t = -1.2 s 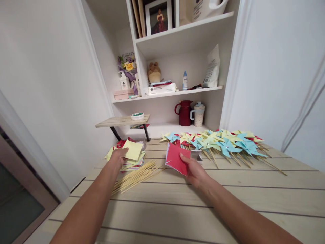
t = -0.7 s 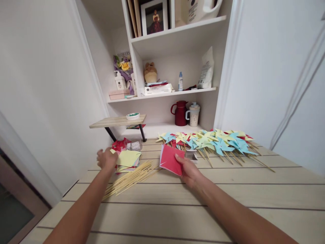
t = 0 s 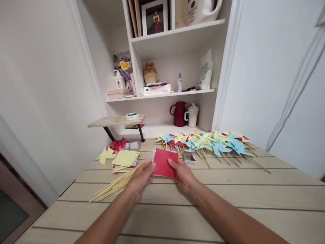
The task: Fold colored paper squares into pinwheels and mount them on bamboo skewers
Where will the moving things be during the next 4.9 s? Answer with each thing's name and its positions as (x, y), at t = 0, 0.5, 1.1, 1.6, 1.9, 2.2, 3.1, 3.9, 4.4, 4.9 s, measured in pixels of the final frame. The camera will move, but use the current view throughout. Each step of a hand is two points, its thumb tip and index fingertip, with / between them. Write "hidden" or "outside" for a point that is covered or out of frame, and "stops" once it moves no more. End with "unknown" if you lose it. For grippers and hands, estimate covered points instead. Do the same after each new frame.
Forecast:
stack of red paper squares: (165, 163) (143, 160) (123, 157) (127, 159) (127, 159) (127, 159) (127, 157) (128, 159) (128, 159) (130, 155)
right hand: (167, 159)/(165, 158) (169, 160)/(169, 156) (167, 163)/(167, 158) (166, 164)/(165, 160) (165, 166)/(164, 163) (164, 167)/(163, 165) (162, 169)/(160, 168) stops

